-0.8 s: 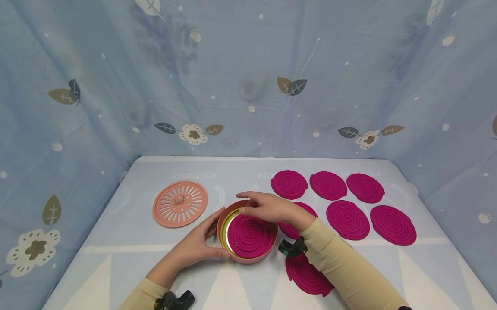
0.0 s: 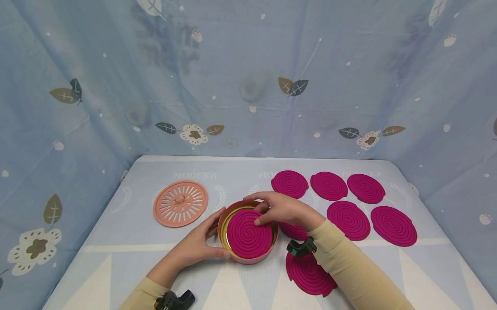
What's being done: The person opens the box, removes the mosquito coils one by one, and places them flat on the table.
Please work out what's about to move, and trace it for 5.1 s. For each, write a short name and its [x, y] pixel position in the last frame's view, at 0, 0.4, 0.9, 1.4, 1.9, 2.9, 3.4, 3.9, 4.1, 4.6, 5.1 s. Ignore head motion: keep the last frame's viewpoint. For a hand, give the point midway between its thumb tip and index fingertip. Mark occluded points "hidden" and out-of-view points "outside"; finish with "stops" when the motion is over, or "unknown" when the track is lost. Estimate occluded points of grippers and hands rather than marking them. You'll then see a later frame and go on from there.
magenta spiral mosquito coil: [249, 233] [251, 233] [251, 233] [251, 228] [252, 219] [279, 219] [291, 221] [313, 226] [324, 228] [345, 239] [361, 253]
right hand: [247, 213] [251, 215] [250, 217] [251, 215] [257, 206] [287, 207] [301, 211] [325, 217] [336, 220] [358, 231] [375, 245]

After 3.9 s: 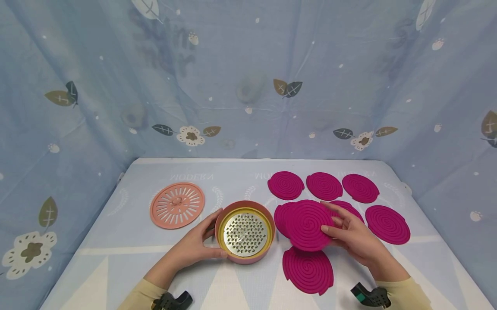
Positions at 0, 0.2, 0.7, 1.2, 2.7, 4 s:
magenta spiral mosquito coil: [309, 226] [319, 227] [341, 237] [356, 252] [368, 268] [366, 269]
right hand: [321, 216] [332, 219] [353, 230] [369, 243] [389, 258] [383, 250]

